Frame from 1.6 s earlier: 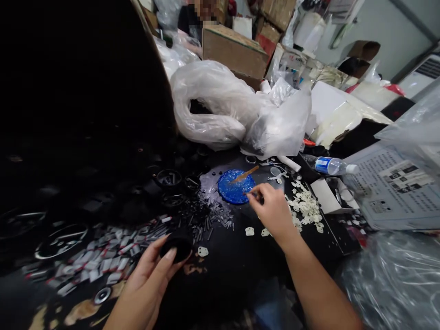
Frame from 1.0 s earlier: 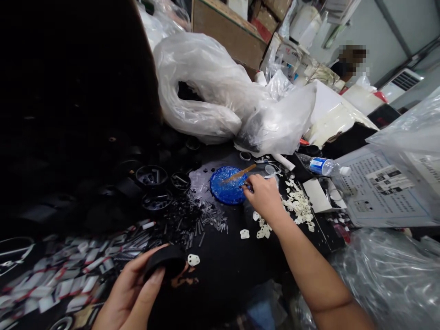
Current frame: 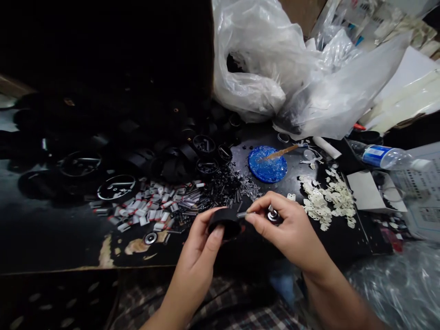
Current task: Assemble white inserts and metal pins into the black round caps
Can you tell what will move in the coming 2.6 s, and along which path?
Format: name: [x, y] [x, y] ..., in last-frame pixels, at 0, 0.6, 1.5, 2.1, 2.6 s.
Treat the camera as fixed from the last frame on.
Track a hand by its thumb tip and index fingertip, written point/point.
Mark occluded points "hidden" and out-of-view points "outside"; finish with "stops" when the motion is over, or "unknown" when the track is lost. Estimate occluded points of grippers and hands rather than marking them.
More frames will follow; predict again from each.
black round cap: [224, 224] [217, 256] [197, 228] [205, 243] [211, 246]
small metal hand tool: [274, 215] [255, 239] [233, 227] [243, 237] [248, 232]
left hand: [222, 222]/[223, 209] [213, 250]/[219, 241] [197, 226]/[199, 218] [204, 235]/[210, 226] [211, 234]/[217, 228]
right hand: [247, 215]/[248, 216] [229, 249]/[230, 253] [221, 224]/[217, 222] [218, 242]/[218, 242] [220, 244]/[224, 243]

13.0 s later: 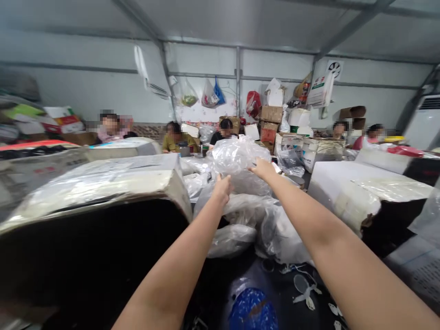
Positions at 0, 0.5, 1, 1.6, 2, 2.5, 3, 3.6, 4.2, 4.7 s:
small metal hand tool: hidden [250, 169] [202, 242] outside outside outside outside outside outside outside
large stuffed clear plastic bag: [239, 165] [249, 174] [232, 280] stops
left hand: [231, 171]/[230, 171] outside outside outside outside outside outside outside outside outside
right hand: [250, 164]/[253, 160] [246, 174]/[242, 173] [195, 267]/[176, 254] outside outside outside outside outside outside outside

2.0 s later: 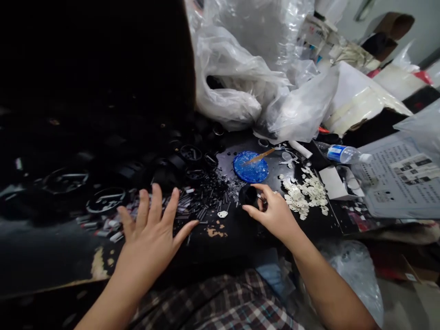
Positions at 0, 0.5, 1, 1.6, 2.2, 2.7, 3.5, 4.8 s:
black round cap: [248, 195] [223, 243] [207, 245] [189, 248] [207, 225] [206, 224] [221, 230] [200, 221]
small metal hand tool: [262, 203] [242, 245] [247, 236] [252, 228] [243, 217] [241, 221] [233, 237] [234, 232]
flat white insert with holes: [222, 214] [222, 214] [222, 214] [222, 214] [222, 214] [222, 214] [222, 214] [215, 228]
left hand: [194, 219]/[179, 189] [224, 253]/[214, 226] [226, 271]/[237, 248] [194, 248]/[188, 239] [207, 224]/[206, 215] [206, 225]/[207, 216] [226, 237]/[220, 226] [198, 226]/[205, 219]
right hand: [245, 204]/[250, 186] [219, 258]/[224, 223] [223, 248]/[220, 223] [236, 228]/[233, 227] [233, 213]/[234, 215] [227, 221]/[229, 224] [228, 227]/[229, 232] [219, 233]/[216, 229]

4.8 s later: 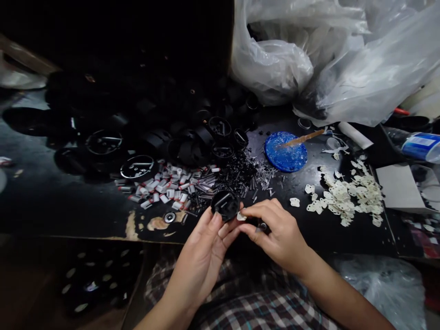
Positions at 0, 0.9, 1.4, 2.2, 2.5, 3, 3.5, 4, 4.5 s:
black round cap: [225, 204] [222, 211] [223, 213] [245, 212] [247, 215] [244, 211] [241, 206] [240, 207] [241, 212]
small metal hand tool: [263, 226] [264, 217] [265, 213] [265, 223] [263, 225] [304, 205] [286, 224] [267, 237] [268, 233]
flat white insert with holes: [241, 216] hidden hidden hidden hidden [281, 204] [264, 214] [248, 217] [248, 214]
thin metal pin: hidden [258, 200] [245, 209] [248, 212] hidden hidden hidden hidden hidden
left hand: [223, 211]/[230, 204] [222, 211]/[220, 200] [224, 209]/[227, 204] [241, 221]/[237, 207] [247, 224]/[245, 209] [238, 214]/[235, 204] [235, 210]/[244, 206] [234, 211]/[234, 203] [240, 219]/[239, 209]
right hand: [245, 223]/[242, 218] [265, 202]/[261, 202] [250, 208]/[252, 212] [252, 213]/[250, 217] [252, 216]/[250, 221] [300, 201]/[296, 196] [272, 215]/[268, 217] [253, 222]/[248, 222] [253, 220]/[249, 221]

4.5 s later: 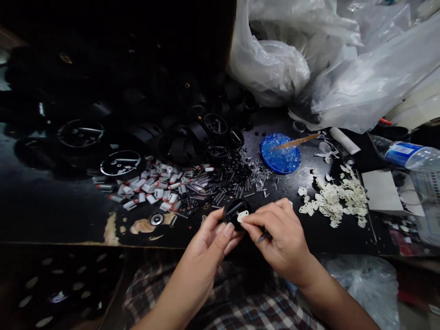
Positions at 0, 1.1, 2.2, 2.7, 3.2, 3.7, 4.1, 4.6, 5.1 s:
black round cap: [236, 214] [238, 223] hidden hidden hidden hidden hidden hidden hidden
black round cap: hidden hidden [102, 176] [145, 229] [139, 209] [160, 208] [162, 208] [136, 204] [199, 198]
small metal hand tool: [263, 237] [265, 246] [223, 219] [196, 193] [203, 202] [232, 155] [223, 144] [264, 187] [248, 208]
small grey and red piece: hidden hidden hidden hidden [180, 203] [185, 202] [188, 204] [170, 194] [222, 195]
left hand: [234, 222]/[234, 211] [238, 222]/[231, 216] [127, 193]/[128, 179] [140, 219]/[151, 209] [140, 208]/[151, 197] [152, 205]/[157, 192] [162, 200]/[168, 188] [149, 199]/[153, 188] [198, 195]/[204, 190]
right hand: [248, 223]/[244, 224] [247, 230]/[242, 232] [201, 228]/[193, 217] [179, 199]/[178, 197] [188, 205]/[179, 203] [211, 167]/[227, 150] [221, 148]/[215, 148] [252, 184]/[247, 184] [238, 207]/[241, 208]

